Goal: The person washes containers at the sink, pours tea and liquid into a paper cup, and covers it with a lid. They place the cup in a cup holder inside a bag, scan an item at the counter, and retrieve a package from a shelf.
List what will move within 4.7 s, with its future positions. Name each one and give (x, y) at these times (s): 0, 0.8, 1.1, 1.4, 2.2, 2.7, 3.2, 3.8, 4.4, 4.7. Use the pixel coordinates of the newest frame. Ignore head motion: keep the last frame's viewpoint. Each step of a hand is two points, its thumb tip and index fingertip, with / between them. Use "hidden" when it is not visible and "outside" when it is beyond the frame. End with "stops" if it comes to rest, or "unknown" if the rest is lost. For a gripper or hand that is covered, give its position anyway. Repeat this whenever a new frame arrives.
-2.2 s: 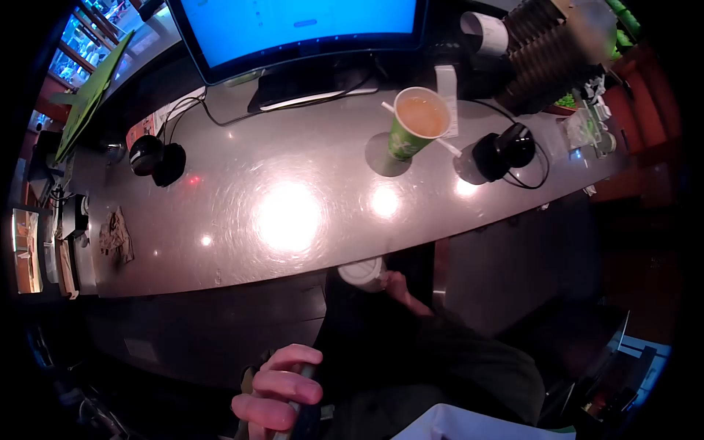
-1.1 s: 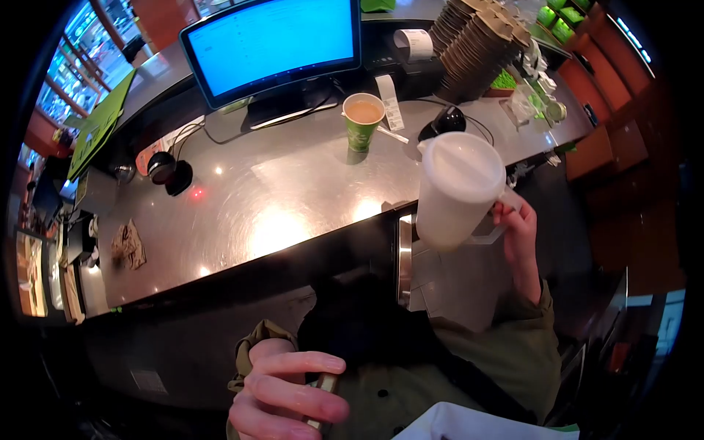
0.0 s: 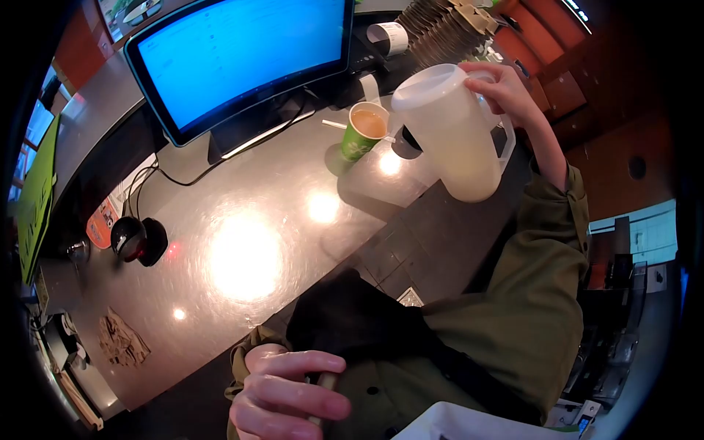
white lidded plastic pitcher: (451, 132) (449, 120) (446, 116) (439, 113) (433, 106) (430, 99) (442, 108) (443, 110) (439, 121) (434, 130)
smartphone: (323, 396) (349, 371) (333, 349) (311, 336) (303, 331) (301, 331) (306, 326) (312, 321) (330, 313) (333, 306)
left hand: outside/(272, 433) outside/(313, 432) (288, 425)/(303, 412) (260, 407)/(263, 376) (239, 409)/(237, 380) (243, 403)/(245, 369) (250, 399)/(258, 361) (244, 388)/(258, 352) (254, 383)/(269, 349) (257, 369)/(274, 338)
right hand: (469, 81)/(461, 69) (436, 61)/(431, 56) (424, 58)/(420, 54) (412, 56)/(410, 53) (400, 49)/(398, 49) (398, 40)/(398, 37) (415, 46)/(416, 44) (425, 48)/(425, 48) (448, 63)/(442, 59) (463, 83)/(455, 75)

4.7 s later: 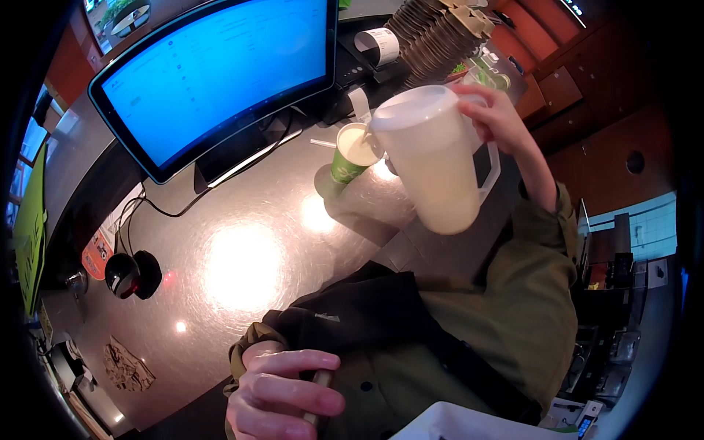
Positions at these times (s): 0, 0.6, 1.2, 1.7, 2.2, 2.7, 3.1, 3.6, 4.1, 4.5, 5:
white lidded plastic pitcher: (429, 157) (420, 193) (430, 196) (435, 176) (423, 190) (295, 214) (285, 216) (285, 216) (285, 216) (292, 227) (371, 359)
stainless steel fridge door: hidden hidden hidden hidden hidden hidden hidden hidden (408, 269) (390, 212) (380, 183)
smartphone: (319, 394) (332, 380) (348, 369) (340, 384) (364, 401) (372, 432) (405, 439) (497, 431) outside (517, 418) (488, 425)
left hand: outside/(267, 429) (265, 439)/(279, 416) (284, 431)/(299, 407) outside/(291, 424) outside outside outside outside outside outside outside
right hand: (461, 105)/(452, 93) (470, 148)/(457, 140) (475, 155)/(465, 146) (489, 148)/(480, 134) (491, 185)/(476, 169) (355, 261)/(363, 239) (364, 251)/(354, 248) (347, 244)/(339, 246) (416, 268)/(419, 257) (346, 263)/(335, 268) (409, 335)/(405, 342)

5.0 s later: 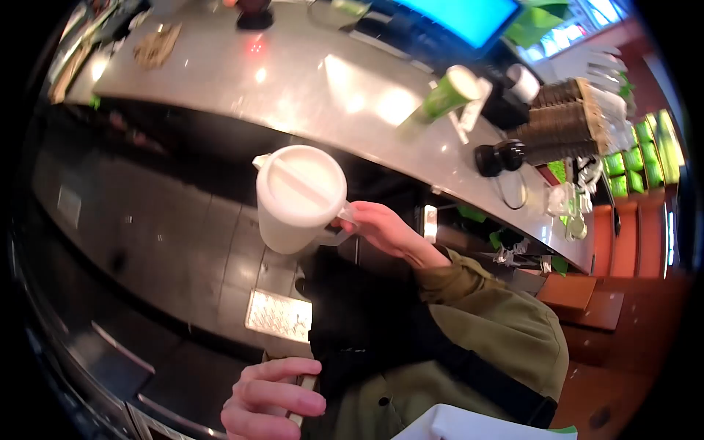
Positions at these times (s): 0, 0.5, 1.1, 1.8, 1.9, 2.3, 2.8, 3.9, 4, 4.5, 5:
white lidded plastic pitcher: (298, 198) (337, 193) (360, 159) hidden hidden hidden hidden hidden hidden hidden hidden
stainless steel fridge door: (428, 225) (428, 225) (428, 225) (398, 243) (390, 240) (400, 212) hidden hidden hidden hidden hidden
smartphone: (304, 397) (293, 286) (300, 249) (505, 422) (534, 411) (612, 309) (624, 233) (621, 164) (624, 173) (633, 204) (631, 206)
left hand: outside/(262, 426) (271, 314)/(273, 297) (277, 270)/(282, 255) outside outside (623, 340)/(618, 327) (640, 247)/(634, 242) (638, 174)/(631, 168) (640, 185)/(633, 178) (644, 222)/(642, 211) (641, 226)/(646, 219)
right hand: (355, 214)/(343, 219) (341, 199)/(340, 196) (350, 191)/(350, 188) (372, 263)/(407, 245) (365, 256)/(401, 240) (424, 235)/(418, 227) (518, 186)/(523, 173) (541, 164)/(554, 145) (555, 170)/(562, 157) (608, 194)/(610, 186) (617, 195)/(612, 188)

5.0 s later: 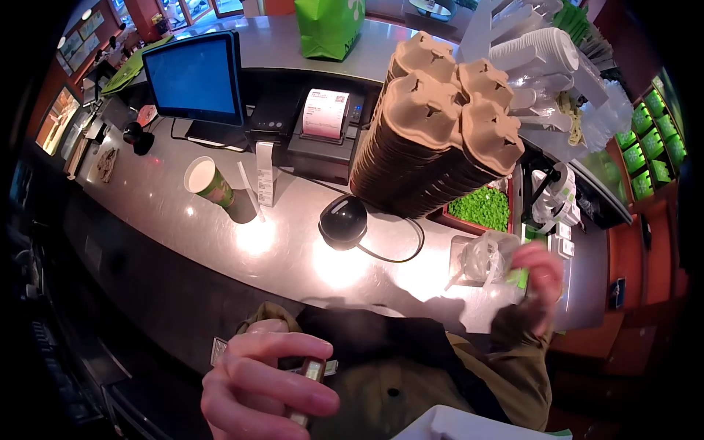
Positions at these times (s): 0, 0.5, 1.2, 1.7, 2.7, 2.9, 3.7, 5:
small black printed card: hidden hidden hidden hidden (583, 226) (583, 226) (583, 226) (613, 251)
smartphone: (308, 388) (158, 279) (165, 185) (166, 191) (591, 302) (589, 327) (638, 297) (631, 344)
left hand: outside (107, 328)/(110, 305) (111, 187)/(128, 176) (108, 202)/(129, 187) (597, 328)/(596, 319) (598, 333)/(592, 331) (645, 298)/(641, 300) (636, 359)/(632, 353)
right hand: (533, 269)/(516, 251) (318, 152)/(329, 131) (408, 261)/(403, 256) (381, 359)/(382, 359) (592, 255)/(588, 243) (575, 331)/(572, 325) (592, 253)/(594, 249) (615, 259)/(617, 253)

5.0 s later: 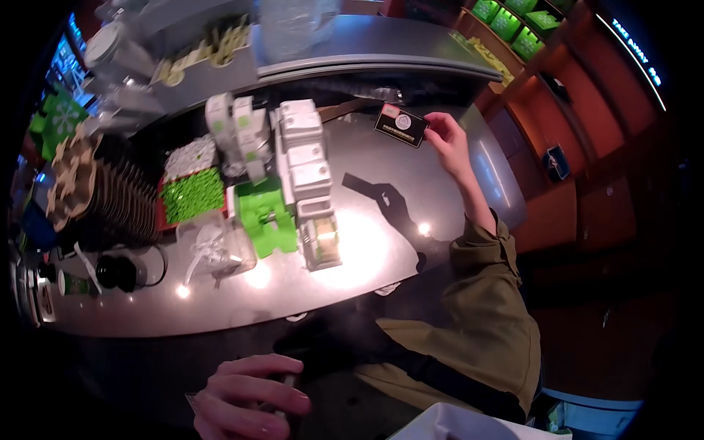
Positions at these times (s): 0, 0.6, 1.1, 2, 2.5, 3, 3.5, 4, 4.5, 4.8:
small black printed card: (400, 124) (115, 321) (115, 298) stops
right hand: (425, 132)/(425, 120) (119, 319)/(113, 309) (118, 295)/(114, 290) (110, 319)/(108, 310) (111, 317)/(107, 309) (111, 314)/(109, 305) stops

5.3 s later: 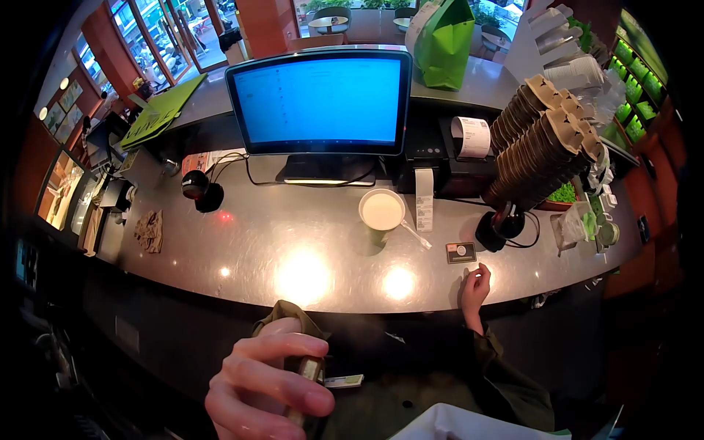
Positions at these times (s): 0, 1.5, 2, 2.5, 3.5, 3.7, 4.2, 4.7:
black round barcode scanner: (500, 228) (526, 201) (510, 230) (468, 255) (442, 258) (465, 257) (512, 244) (531, 241)
smartphone: (306, 386) (366, 354) (369, 359) (360, 349) (297, 234) (307, 244) stops
left hand: outside (290, 390)/(317, 374) (307, 389)/(321, 378) (310, 379)/(315, 369) (277, 256)/(303, 237) (289, 246)/(304, 245) (302, 269)/(298, 261) (306, 272)/(295, 259)
right hand: (474, 273)/(480, 265) (518, 209)/(541, 182) (504, 247)/(521, 201) (472, 242)/(470, 221) (445, 230)/(444, 230) (466, 228)/(459, 226) (514, 225)/(519, 212) (530, 229)/(546, 214)

